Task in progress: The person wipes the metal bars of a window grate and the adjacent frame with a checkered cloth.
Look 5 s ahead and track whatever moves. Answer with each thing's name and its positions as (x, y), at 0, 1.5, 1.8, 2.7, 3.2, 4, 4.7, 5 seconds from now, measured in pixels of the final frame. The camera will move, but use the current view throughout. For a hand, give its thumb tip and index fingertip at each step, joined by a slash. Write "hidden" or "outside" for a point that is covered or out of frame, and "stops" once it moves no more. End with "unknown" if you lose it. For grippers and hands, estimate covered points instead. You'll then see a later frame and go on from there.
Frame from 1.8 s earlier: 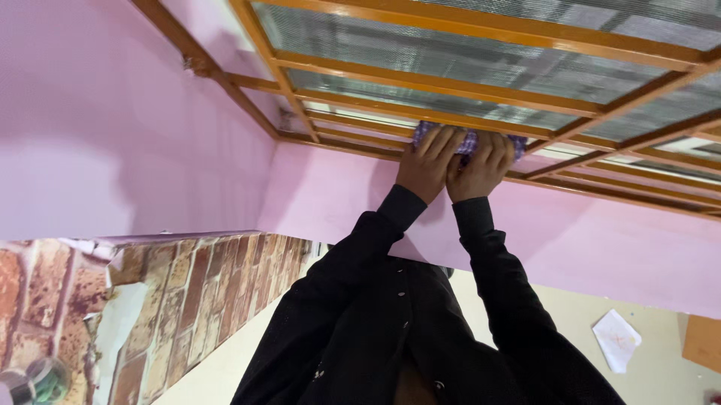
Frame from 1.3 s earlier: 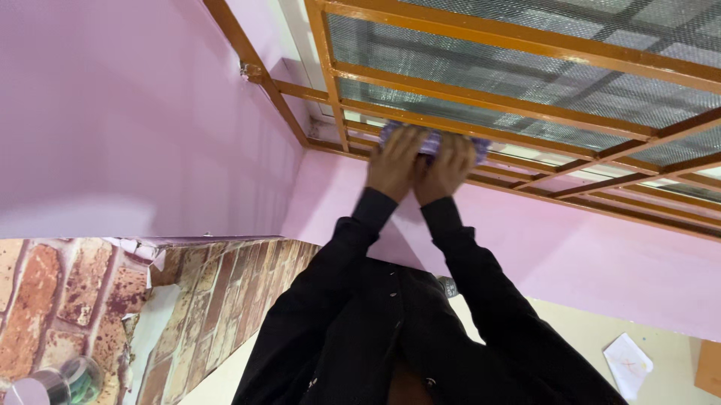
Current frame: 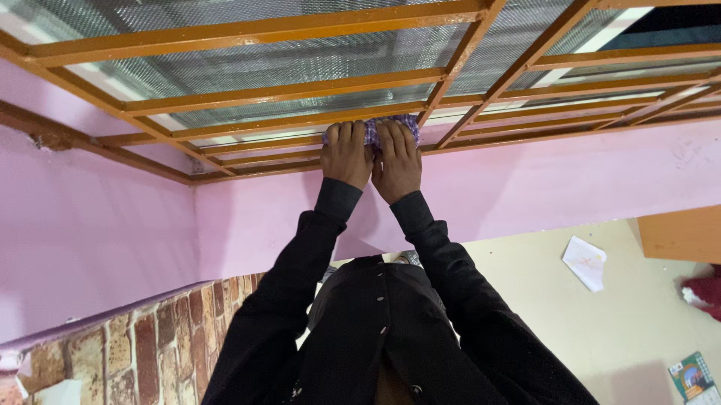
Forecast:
purple checkered cloth: (372, 130) (354, 135) (358, 133) (267, 152) (351, 157) (359, 124) (371, 126) (365, 122)
left hand: (368, 145)/(360, 124) (331, 159)/(341, 126) (339, 156)/(344, 127) (264, 178)/(249, 142) (333, 187)/(341, 166) (351, 139)/(345, 107) (355, 137)/(353, 106) (355, 137)/(351, 106)
right hand: (378, 152)/(380, 124) (367, 152)/(364, 121) (364, 153)/(367, 119) (290, 182)/(275, 152) (367, 185)/(362, 160) (362, 140)/(367, 109) (383, 160)/(397, 123) (379, 138)/(387, 99)

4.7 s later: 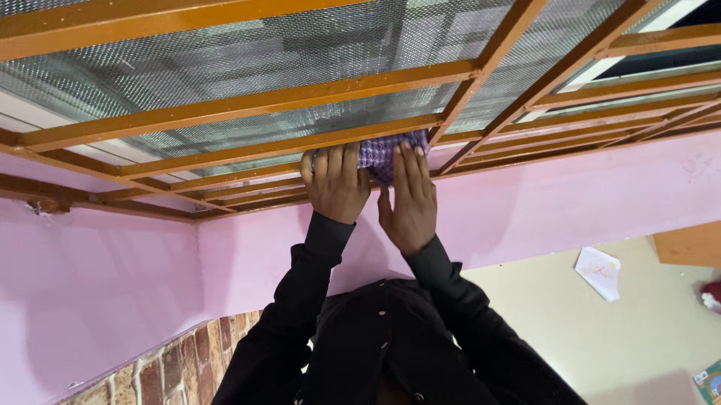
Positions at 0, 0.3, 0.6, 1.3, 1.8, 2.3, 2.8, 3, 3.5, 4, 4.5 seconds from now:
purple checkered cloth: (374, 156) (368, 152) (368, 156) (224, 193) (251, 179) (310, 163) (329, 166) (325, 172) (310, 172) (217, 186) (299, 173)
left hand: (358, 167)/(355, 138) (359, 167)/(353, 138) (363, 160)/(354, 139) (232, 203)/(209, 183) (268, 184)/(237, 166) (322, 169)/(296, 149) (324, 179)/(311, 154) (324, 185)/(307, 157) (309, 185)/(294, 161) (226, 196)/(200, 174) (311, 181)/(288, 157)
right hand: (388, 189)/(401, 153) (382, 166)/(389, 130) (375, 159)/(391, 138) (232, 209)/(223, 179) (269, 195)/(261, 167) (325, 176)/(324, 149) (346, 176)/(340, 152) (334, 181)/(338, 157) (319, 187)/(323, 157) (231, 204)/(221, 176) (313, 192)/(310, 160)

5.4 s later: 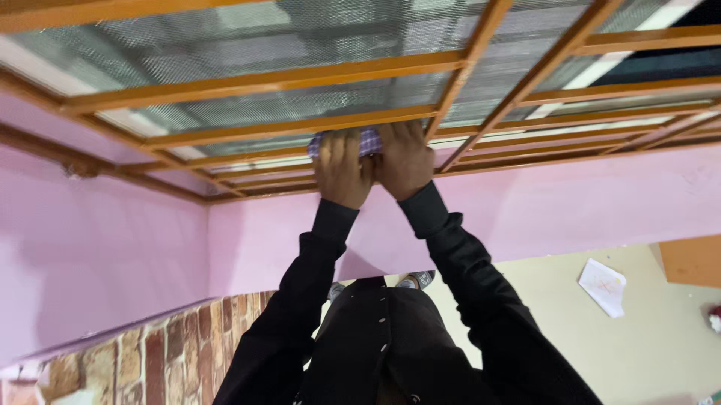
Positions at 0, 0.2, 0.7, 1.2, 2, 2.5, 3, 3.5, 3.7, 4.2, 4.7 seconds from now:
purple checkered cloth: (365, 142) (371, 141) (343, 141) (302, 144) (353, 139) (368, 131) (365, 134) (339, 184) (311, 183) (289, 177) (290, 170)
left hand: (364, 158)/(356, 129) (369, 160)/(361, 131) (344, 160)/(331, 132) (305, 153)/(292, 130) (358, 146)/(338, 120) (360, 148)/(357, 122) (353, 160)/(353, 125) (329, 211)/(324, 184) (300, 211)/(292, 183) (292, 179)/(274, 159) (299, 166)/(282, 153)
right hand: (375, 153)/(378, 120) (377, 152)/(384, 121) (347, 156)/(358, 125) (308, 159)/(309, 130) (361, 154)/(364, 124) (386, 146)/(378, 117) (389, 149)/(371, 125) (369, 199)/(348, 182) (342, 200)/(318, 178) (300, 188)/(293, 162) (303, 179)/(293, 155)

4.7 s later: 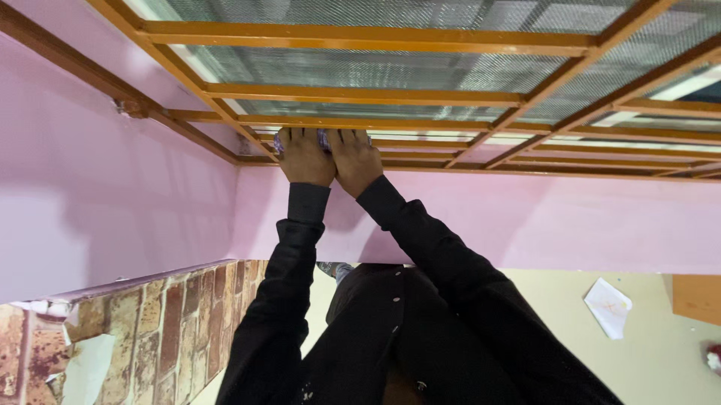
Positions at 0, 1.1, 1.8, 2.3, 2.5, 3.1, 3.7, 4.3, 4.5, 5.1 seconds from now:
purple checkered cloth: (322, 139) (374, 142) (320, 141) (278, 185) (237, 191) (236, 193) (239, 194) (230, 158) (238, 141) (251, 122)
left hand: (331, 137)/(316, 120) (368, 155)/(365, 134) (307, 154)/(306, 125) (273, 219)/(258, 185) (248, 221)/(225, 200) (260, 214)/(237, 193) (263, 213)/(244, 197) (252, 191)/(236, 173) (260, 173)/(245, 154) (255, 158)/(243, 141)
right hand: (334, 151)/(329, 124) (375, 152)/(384, 128) (334, 157)/(331, 127) (305, 200)/(278, 179) (260, 202)/(235, 184) (248, 187)/(244, 161) (247, 189)/(244, 168) (228, 209)/(202, 186) (236, 191)/(213, 156) (223, 154)/(210, 125)

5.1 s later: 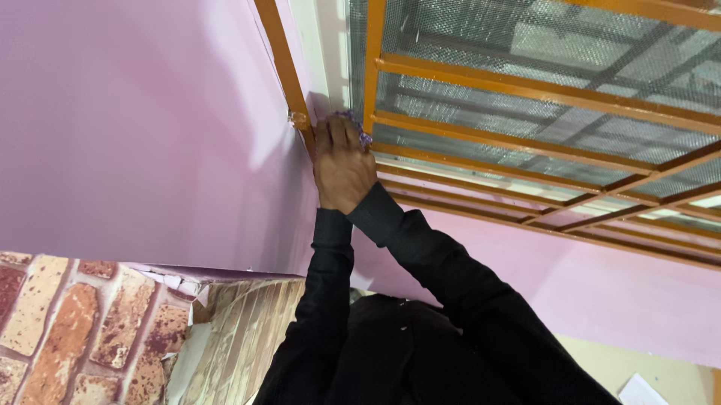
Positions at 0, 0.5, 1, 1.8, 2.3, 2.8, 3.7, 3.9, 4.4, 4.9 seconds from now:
purple checkered cloth: (349, 126) (313, 127) (283, 26) (326, 119) (330, 157) (329, 167) (344, 179) (345, 186) (358, 197) (425, 74)
left hand: (339, 160)/(331, 143) (321, 154)/(305, 141) (299, 63)/(277, 35) (330, 150)/(322, 128) (339, 182)/(314, 170) (334, 186)/(323, 171) (347, 199)/(336, 182) (347, 206)/(338, 192) (357, 221)/(346, 204) (408, 105)/(397, 67)
right hand: (324, 148)/(322, 121) (330, 142)/(320, 108) (309, 43)/outside (343, 134)/(340, 104) (335, 181)/(331, 159) (347, 175)/(339, 149) (359, 191)/(350, 168) (361, 198)/(353, 177) (377, 214)/(368, 189) (472, 99)/(458, 66)

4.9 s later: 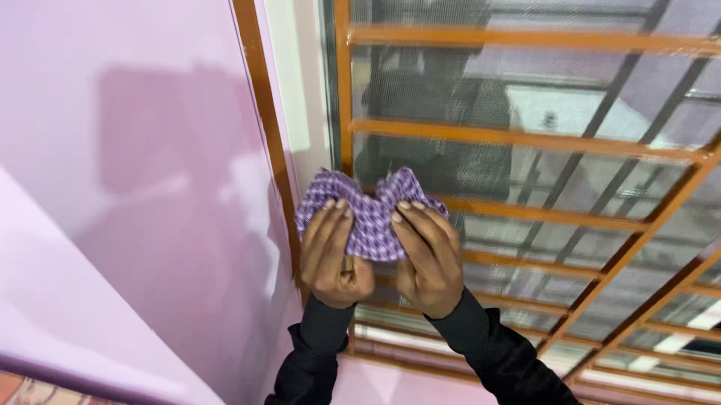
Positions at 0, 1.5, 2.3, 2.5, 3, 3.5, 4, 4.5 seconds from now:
purple checkered cloth: (370, 217) outside outside outside outside (424, 33) (321, 9) (334, 2)
left hand: (352, 241)/(345, 207) outside outside outside outside (406, 45)/(412, 18) (308, 41)/(307, 8) (327, 36)/outside
right hand: (410, 245)/(397, 216) outside outside outside outside (448, 54)/(449, 19) (337, 36)/outside (372, 41)/outside

